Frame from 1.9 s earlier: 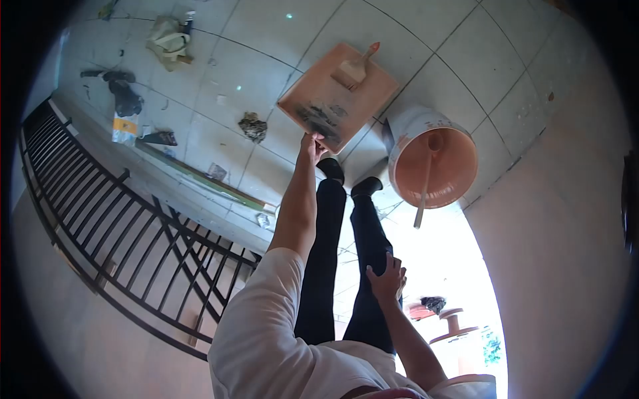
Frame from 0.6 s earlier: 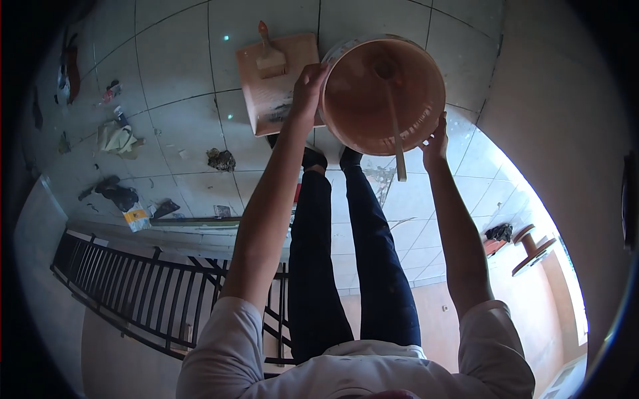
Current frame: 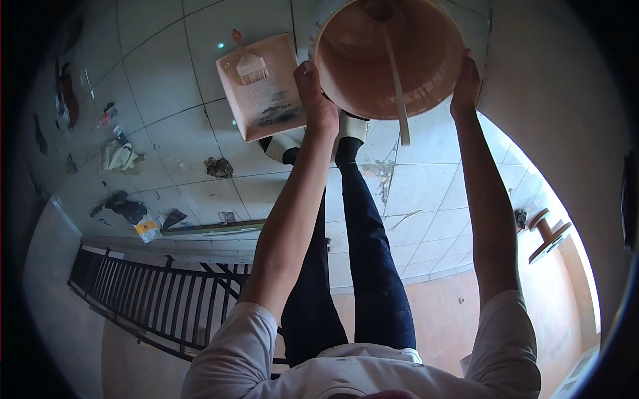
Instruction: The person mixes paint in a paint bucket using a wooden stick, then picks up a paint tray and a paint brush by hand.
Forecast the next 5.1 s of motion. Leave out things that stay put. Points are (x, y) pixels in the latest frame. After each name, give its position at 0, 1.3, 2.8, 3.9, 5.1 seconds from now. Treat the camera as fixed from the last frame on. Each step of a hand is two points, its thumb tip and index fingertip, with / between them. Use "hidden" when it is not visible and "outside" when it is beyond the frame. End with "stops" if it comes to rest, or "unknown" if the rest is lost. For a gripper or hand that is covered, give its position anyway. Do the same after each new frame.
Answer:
large white bucket with peach interior: (387, 55) (381, 76) (375, 82) (377, 102) (378, 102)
wooden stick with scoop cup: (395, 75) (417, 86) (413, 111) (399, 114) (394, 96)
left hand: (305, 67)/(311, 60) (440, 41)/(427, 19) (430, 44)/(416, 26) (434, 69)/(424, 46) (428, 67)/(417, 45)
right hand: (468, 52)/(455, 51) (426, 110)/(456, 113) (400, 146)/(403, 131) (375, 74)/(375, 61) (367, 80)/(373, 67)

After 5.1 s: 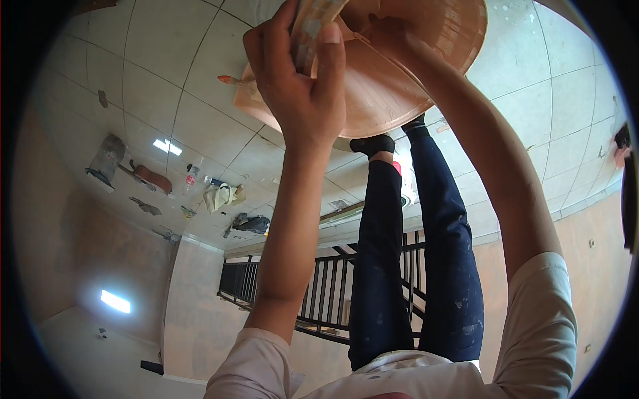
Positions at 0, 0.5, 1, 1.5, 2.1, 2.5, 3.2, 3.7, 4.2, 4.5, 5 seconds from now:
large white bucket with peach interior: (389, 62) (383, 43) (398, 51) (415, 59) (414, 63) (394, 64) (380, 69) (377, 68) (382, 71) stops
wooden stick with scoop cup: (387, 55) (423, 92) (423, 92) (423, 92) (431, 80) (424, 69) (424, 54) stops
left hand: (336, 21)/outside (305, 15)/outside (329, 2)/outside (366, 8)/outside (346, 38)/(308, 9) (317, 43)/(285, 18) (300, 80)/(268, 57) (293, 77)/(262, 56) (298, 78)/(265, 55) (299, 80)/(269, 57) (303, 79)/(271, 57)
right hand: (372, 34)/(369, 14) (440, 82)/(430, 50) (467, 62)/(451, 34) (479, 59)/(471, 50) (463, 111)/(465, 69) (458, 93)/(445, 74) (460, 66)/(450, 57) (460, 61)/(447, 58) (457, 62)/(447, 52) (461, 63)/(453, 64) (461, 62)/(451, 60)

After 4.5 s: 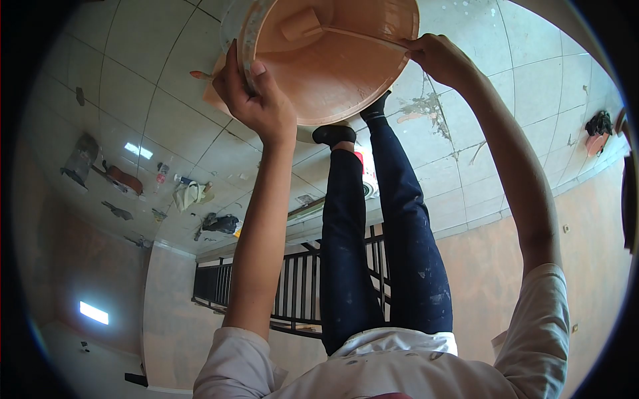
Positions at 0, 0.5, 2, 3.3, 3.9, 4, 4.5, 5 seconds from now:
wooden stick with scoop cup: (364, 37) (366, 37) (367, 38) (345, 40) (356, 56) (365, 61) (376, 70) (386, 79)
left hand: (260, 62)/(236, 45) (262, 61)/(238, 45) (268, 63)/(243, 44) (252, 52)/(231, 35) (252, 51)/(234, 33) (254, 48)/(235, 31) (251, 29)/(234, 14) (259, 26)/(242, 12)
right hand: (412, 50)/(405, 52) (412, 50)/(403, 49) (409, 53)/(402, 46) (403, 66)/(394, 54) (412, 106)/(418, 99) (414, 116)/(425, 115) (414, 131)/(424, 136) (420, 139)/(429, 146)

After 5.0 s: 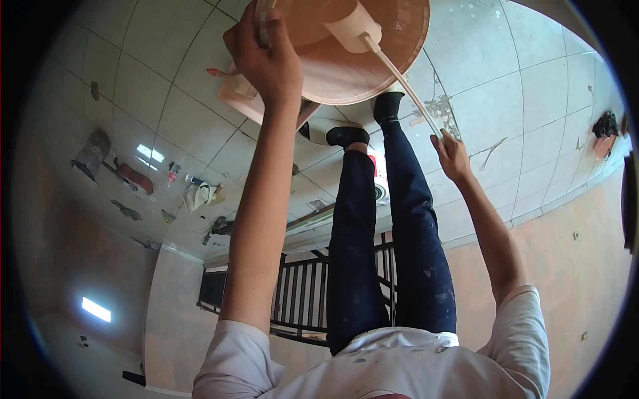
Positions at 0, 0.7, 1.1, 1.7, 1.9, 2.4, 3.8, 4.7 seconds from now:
large white bucket with peach interior: (347, 42) (365, 42) (359, 35) (297, 50) (286, 59) (281, 59) (261, 55) (308, 60)
wooden stick with scoop cup: (398, 77) (396, 86) (392, 81) (406, 69) (402, 59) (403, 56) (334, 60) (336, 57)
left hand: (280, 15)/(263, 3) (311, 12)/outside (324, 24)/(295, 5) (295, 34)/(257, 29) (271, 43)/(237, 43) (280, 45)/(241, 45) (220, 68)/(205, 66) (224, 72)/(222, 62)
right hand: (432, 136)/(441, 144) (429, 138)/(440, 145) (428, 138)/(438, 143) (434, 110)/(434, 115) (435, 105)/(438, 110) (437, 103)/(433, 94) (395, 103)/(387, 86) (376, 86)/(362, 64)

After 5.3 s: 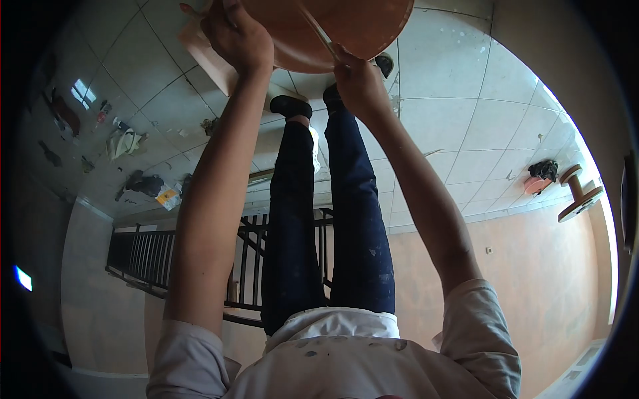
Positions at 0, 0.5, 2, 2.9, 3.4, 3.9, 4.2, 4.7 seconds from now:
large white bucket with peach interior: (327, 25) (325, 31) (359, 35) (389, 50) (416, 56) (378, 26) (303, 9) (258, 10)
wooden stick with scoop cup: (316, 26) (332, 28) (380, 23) (398, 39) (387, 46) (395, 48) (375, 39) (360, 74)
left hand: (233, 2)/outside (235, 7)/outside outside (351, 22)/(308, 12) (390, 41)/(358, 20) outside outside (205, 38)/(185, 32)
right hand: (340, 64)/(335, 47) (366, 62)/(361, 46) (401, 66)/(394, 36) (417, 87)/(412, 57) (402, 91)/(397, 65) (418, 87)/(405, 69) (406, 91)/(390, 68) (403, 166)/(393, 125)

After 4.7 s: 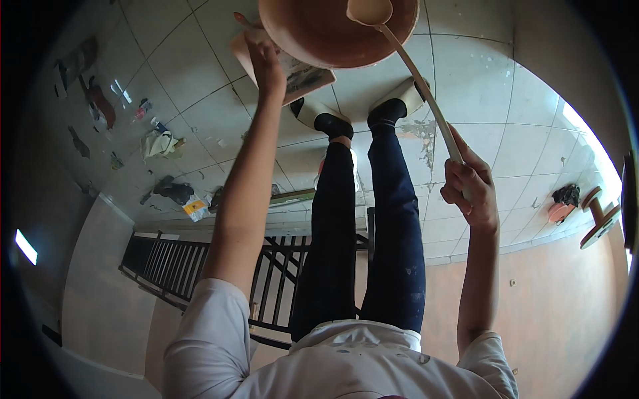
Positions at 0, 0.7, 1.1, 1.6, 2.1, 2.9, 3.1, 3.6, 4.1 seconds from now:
wooden stick with scoop cup: (419, 82) (454, 393) outside (406, 378) (359, 380) (296, 352) (277, 351) (259, 330) (264, 332)
left hand: (270, 40)/(248, 34) (338, 272)/(337, 258) (331, 277)/(330, 263) (299, 277)/(295, 262) (324, 268)/(322, 257) (330, 253)/(328, 245) (318, 247)/(317, 239) (242, 269)/(243, 259) (276, 280)/(279, 273)
right hand: (457, 165)/(446, 129) (475, 396)/(485, 369) outside (446, 378)/(446, 341) (423, 390)/(413, 356) (358, 379)/(340, 341) (346, 383)/(327, 347) (339, 377)/(321, 334) (344, 381)/(329, 335)

